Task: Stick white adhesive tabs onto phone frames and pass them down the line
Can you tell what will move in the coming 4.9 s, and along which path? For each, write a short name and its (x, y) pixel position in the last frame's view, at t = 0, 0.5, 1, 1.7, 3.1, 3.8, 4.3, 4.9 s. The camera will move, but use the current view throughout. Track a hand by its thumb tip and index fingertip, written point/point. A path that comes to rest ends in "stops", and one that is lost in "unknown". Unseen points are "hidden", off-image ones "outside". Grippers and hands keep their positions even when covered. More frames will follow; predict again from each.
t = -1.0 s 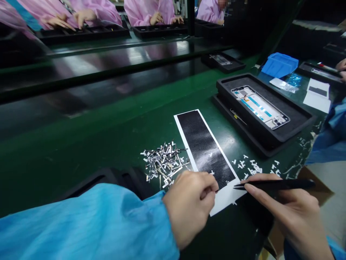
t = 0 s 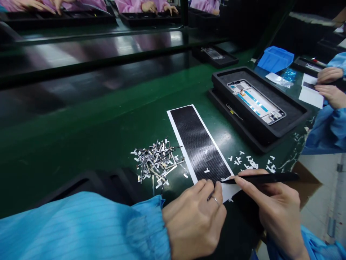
black tweezers: (261, 178) (261, 178) (274, 181) (266, 182) (270, 187) (269, 187) (272, 189) (270, 212)
small black flex strip with white tab: (217, 181) (218, 181) (220, 182) (219, 189) (218, 187) (218, 189) (218, 186) (220, 199)
left hand: (220, 206)/(222, 202) (218, 206)/(220, 204) (212, 193)/(220, 195) (212, 198)/(224, 193) (215, 190)/(220, 199) (217, 194)/(220, 197) (215, 194)/(220, 198) (261, 218)/(255, 223)
right hand: (238, 178)/(238, 179) (239, 176)/(238, 180) (249, 177)/(248, 176) (240, 182)/(240, 183) (241, 186)/(240, 186) (239, 187)/(237, 187) (243, 188)/(241, 187) (230, 214)/(235, 232)

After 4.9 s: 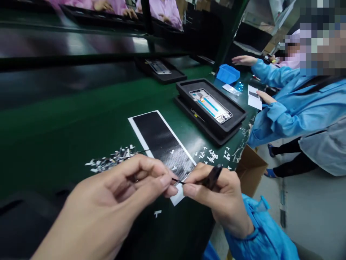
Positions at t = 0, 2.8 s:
black tweezers: (210, 178) (220, 160)
right hand: (182, 186)/(188, 200) (198, 162)/(204, 164)

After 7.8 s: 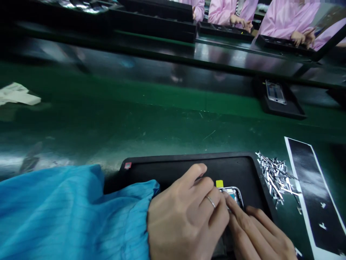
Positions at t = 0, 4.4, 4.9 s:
black tray with phone frame: (279, 97) (229, 87) (239, 121)
left hand: (223, 198)/(221, 204) (220, 77)/(214, 73) unknown

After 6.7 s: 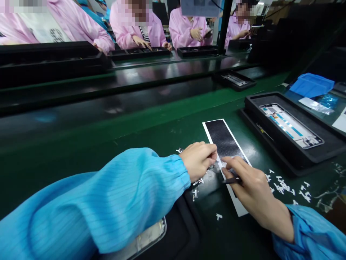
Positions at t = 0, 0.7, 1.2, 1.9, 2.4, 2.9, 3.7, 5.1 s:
black tweezers: (232, 179) (244, 168) (266, 201) (306, 206) (296, 198) (296, 198) (305, 205) (301, 206)
small black flex strip with white tab: (219, 161) (216, 165) (240, 185) (252, 188) (250, 188) (248, 189) (247, 194) (247, 196)
left hand: (212, 160)/(211, 166) (199, 146)/(201, 153) (236, 191)/(238, 203) (243, 196)/(245, 207) (252, 206)/(248, 208) (253, 206)/(248, 209) (240, 200)/(249, 202) (245, 200)/(250, 204)
right hand: (228, 169)/(219, 168) (226, 167)/(229, 179) (250, 194)/(251, 204) (274, 197)/(271, 193) (270, 191)/(266, 192) (270, 190)/(267, 193) (275, 196)/(274, 196) (269, 199)/(267, 195)

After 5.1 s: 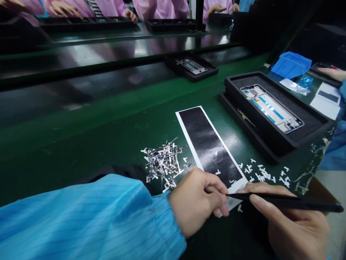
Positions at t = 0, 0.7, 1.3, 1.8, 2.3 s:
black tweezers: (284, 201) (298, 205) (302, 248) (267, 253) (284, 247)
small black flex strip with white tab: (227, 195) (229, 190) (223, 237) (226, 234) (227, 238)
left hand: (225, 199)/(230, 205) (228, 191)/(232, 197) (223, 221)/(219, 223) (219, 229)/(228, 242) (218, 223)/outside
right hand: (251, 196)/(248, 193) (266, 194)/(260, 192) (251, 224)/(246, 236) (230, 240)/outside (235, 247)/(225, 248)

